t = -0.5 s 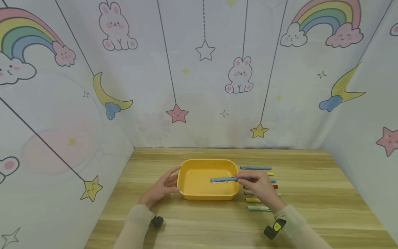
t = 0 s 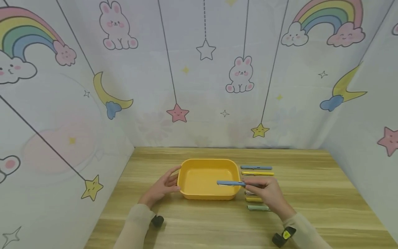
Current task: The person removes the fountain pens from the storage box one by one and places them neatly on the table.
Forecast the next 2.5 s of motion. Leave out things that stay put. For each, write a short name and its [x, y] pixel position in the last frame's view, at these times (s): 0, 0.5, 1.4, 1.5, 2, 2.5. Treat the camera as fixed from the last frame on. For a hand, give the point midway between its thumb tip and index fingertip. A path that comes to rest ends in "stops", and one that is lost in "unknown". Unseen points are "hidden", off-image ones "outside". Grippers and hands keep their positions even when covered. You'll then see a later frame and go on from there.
blue fountain pen: [236, 183] [250, 194] [267, 212] [268, 214] [269, 219] [268, 218]
right hand: [241, 183] [254, 192] [270, 209] [272, 211] [273, 217] [270, 217]

